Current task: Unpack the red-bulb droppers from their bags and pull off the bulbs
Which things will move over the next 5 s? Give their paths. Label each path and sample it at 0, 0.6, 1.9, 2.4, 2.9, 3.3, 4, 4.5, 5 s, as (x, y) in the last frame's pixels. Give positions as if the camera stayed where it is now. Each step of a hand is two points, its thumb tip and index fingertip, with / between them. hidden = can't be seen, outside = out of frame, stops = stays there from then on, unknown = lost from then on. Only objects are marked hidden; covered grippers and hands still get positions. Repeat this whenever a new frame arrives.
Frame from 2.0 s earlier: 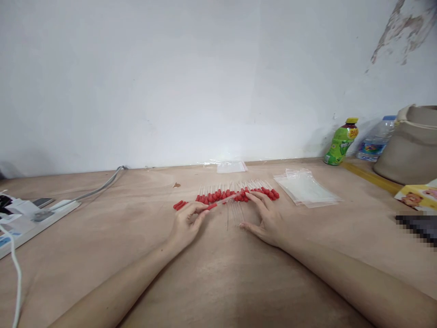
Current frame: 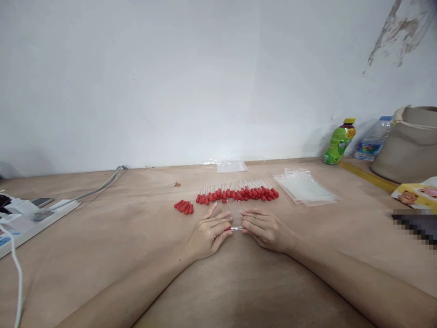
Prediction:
red rubber bulb: (227, 230) (215, 224) (175, 201) stops
clear glass dropper tube: (237, 229) (249, 215) (243, 214) hidden hidden hidden hidden hidden hidden
red rubber bulb: (198, 200) (198, 200) (198, 200) (198, 200) (200, 197) (212, 204) (225, 223) (228, 226) (229, 229)
clear glass dropper tube: hidden hidden (201, 190) (201, 190) (203, 189) (228, 196) (236, 223) (236, 225) (236, 229)
left hand: (229, 233)/(235, 230) (217, 227)/(223, 225) (175, 197)/(176, 198) (188, 200)/(193, 197) (202, 197)/(205, 196) (207, 208)/(208, 203) (230, 232)/(234, 218) (233, 231)/(237, 225) (231, 232)/(237, 229)
right hand: (245, 231)/(240, 228) (257, 219)/(251, 215) (245, 221)/(241, 211) (250, 213)/(243, 207) (253, 210)/(247, 208) (251, 212)/(249, 191) (243, 225)/(236, 221) (240, 227)/(234, 223) (241, 232)/(233, 229)

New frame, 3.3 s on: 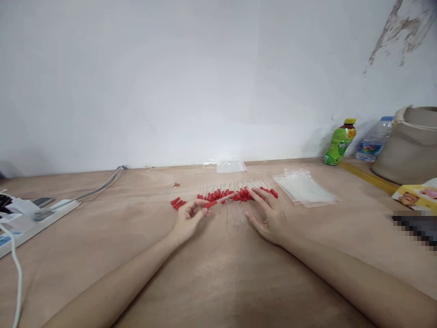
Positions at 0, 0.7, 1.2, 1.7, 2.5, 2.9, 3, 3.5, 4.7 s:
red rubber bulb: (210, 205) (224, 224) (227, 227) (228, 230) (226, 234) (226, 238) (221, 234) (173, 187) (172, 199)
clear glass dropper tube: (227, 197) (235, 223) (235, 226) (235, 230) (236, 235) (236, 238) (240, 233) (247, 206) (242, 214)
left hand: (206, 209)/(207, 204) (228, 233)/(233, 218) (231, 231)/(236, 226) (230, 233)/(235, 230) (228, 237)/(232, 239) (226, 239)/(229, 240) (221, 236)/(225, 237) (177, 191)/(178, 186) (168, 193)/(170, 197)
right hand: (250, 213)/(248, 192) (242, 226)/(235, 221) (239, 228)/(233, 224) (240, 233)/(232, 229) (244, 237)/(239, 234) (249, 239)/(241, 236) (253, 235)/(243, 232) (255, 209)/(249, 206) (244, 224)/(244, 212)

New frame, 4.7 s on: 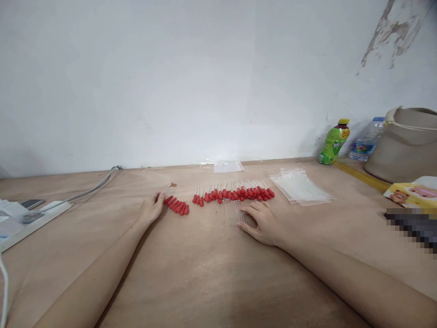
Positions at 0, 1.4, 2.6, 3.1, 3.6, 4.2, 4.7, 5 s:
red rubber bulb: (195, 199) (213, 214) (224, 226) (224, 230) (224, 233) (213, 229) (166, 192) (168, 195)
clear glass dropper tube: (197, 190) (229, 201) (231, 226) (232, 230) (233, 233) (241, 224) (251, 203) (250, 205)
left hand: (164, 193)/(166, 198) (210, 217)/(210, 219) (225, 230)/(229, 225) (226, 233)/(231, 231) (224, 235)/(230, 236) (215, 233)/(221, 232) (167, 193)/(168, 187) (172, 196)/(171, 195)
right hand: (240, 223)/(240, 212) (245, 217)/(246, 193) (235, 232)/(227, 224) (239, 234)/(230, 232) (241, 237)/(233, 232) (251, 229)/(241, 223) (258, 206)/(252, 200) (256, 208)/(252, 206)

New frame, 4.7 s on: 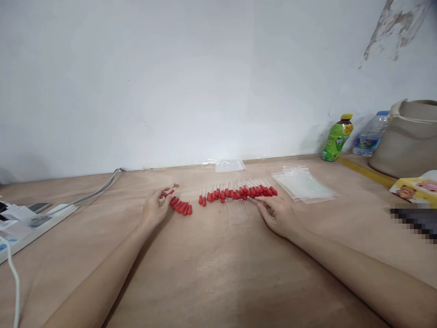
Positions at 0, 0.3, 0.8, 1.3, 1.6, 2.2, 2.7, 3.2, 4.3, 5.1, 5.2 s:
clear glass dropper tube: (254, 201) (253, 204) (251, 205) (248, 210) (244, 215) hidden hidden hidden hidden hidden hidden
red rubber bulb: (204, 202) (204, 202) (204, 202) (204, 202) (204, 202) (204, 202) (201, 201) (226, 228) (229, 226) (231, 232) (229, 233)
clear glass dropper tube: hidden hidden hidden hidden (205, 192) (205, 192) (204, 191) (237, 219) (236, 225) (237, 231) (236, 232)
left hand: (170, 194)/(170, 187) (175, 196)/(174, 195) (175, 199)/(175, 199) (168, 193)/(172, 195) (166, 192)/(171, 194) (192, 198)/(190, 199) (197, 194)/(194, 203) (218, 228)/(221, 230) (233, 233)/(237, 222) (233, 235)/(237, 233) (232, 236)/(236, 233)
right hand: (261, 204)/(255, 199) (260, 206)/(255, 205) (257, 207)/(251, 204) (253, 209)/(247, 203) (249, 213)/(245, 207) (252, 207)/(247, 207) (252, 207)/(248, 209) (246, 224)/(240, 205) (240, 229)/(235, 228) (244, 233)/(240, 235) (245, 234)/(240, 234)

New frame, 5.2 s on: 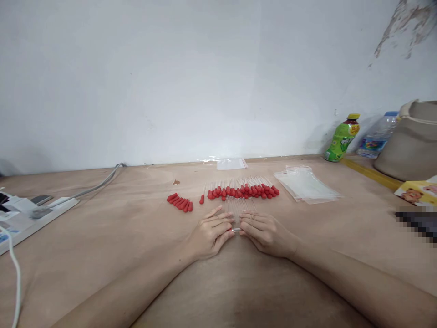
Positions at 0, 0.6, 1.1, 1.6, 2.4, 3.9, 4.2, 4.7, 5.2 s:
red rubber bulb: (229, 231) (215, 223) (171, 186) (173, 196) hidden hidden hidden hidden hidden
clear glass dropper tube: (237, 231) (246, 216) (251, 201) (246, 212) hidden hidden hidden hidden hidden
red rubber bulb: (202, 199) (202, 199) (202, 199) (202, 199) (202, 198) (227, 226) (228, 228) (228, 230) (227, 234)
clear glass dropper tube: (204, 190) (204, 190) (204, 190) (204, 190) (205, 188) (234, 226) (234, 228) (235, 230) (235, 234)
left hand: (232, 234)/(236, 232) (217, 226)/(220, 223) (172, 188)/(171, 182) (177, 198)/(174, 197) (207, 200)/(198, 201) (229, 230)/(234, 225) (229, 232)/(236, 222) (227, 235)/(234, 230) (227, 237)/(233, 237)
right hand: (245, 232)/(240, 233) (257, 219)/(251, 217) (258, 204)/(255, 204) (249, 213)/(249, 210) (248, 213)/(250, 209) (238, 230)/(232, 225) (239, 229)/(231, 227) (241, 233)/(235, 232) (242, 237)/(235, 235)

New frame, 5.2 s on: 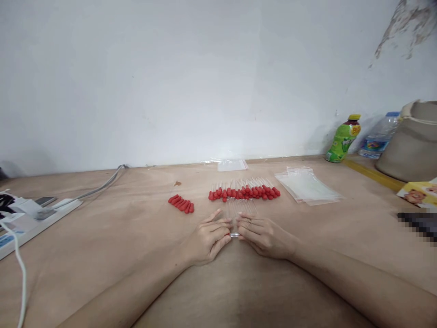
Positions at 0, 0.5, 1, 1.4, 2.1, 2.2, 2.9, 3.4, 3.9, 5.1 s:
red rubber bulb: (228, 235) (226, 237) (202, 207) (174, 197) (174, 200) hidden hidden hidden hidden hidden
clear glass dropper tube: (236, 235) (236, 237) (246, 208) (253, 203) (250, 212) (249, 214) hidden hidden hidden hidden
red-bulb glass dropper: hidden (212, 196) (212, 196) (212, 196) (212, 196) (212, 196) (211, 194) (222, 213) (230, 224) (233, 233)
left hand: (228, 238)/(234, 238) (227, 240)/(233, 239) (199, 209)/(203, 204) (176, 198)/(178, 194) (178, 197)/(178, 199) (176, 194)/(176, 194) (214, 196)/(209, 196) (215, 223)/(212, 222) (227, 234)/(231, 220) (229, 236)/(233, 233)
right hand: (243, 238)/(236, 236) (246, 239)/(239, 236) (257, 212)/(251, 208) (260, 207)/(259, 209) (257, 209)/(254, 209) (253, 211)/(254, 209) (253, 210)/(254, 208) (251, 217)/(247, 197) (243, 226)/(239, 225) (244, 234)/(238, 234)

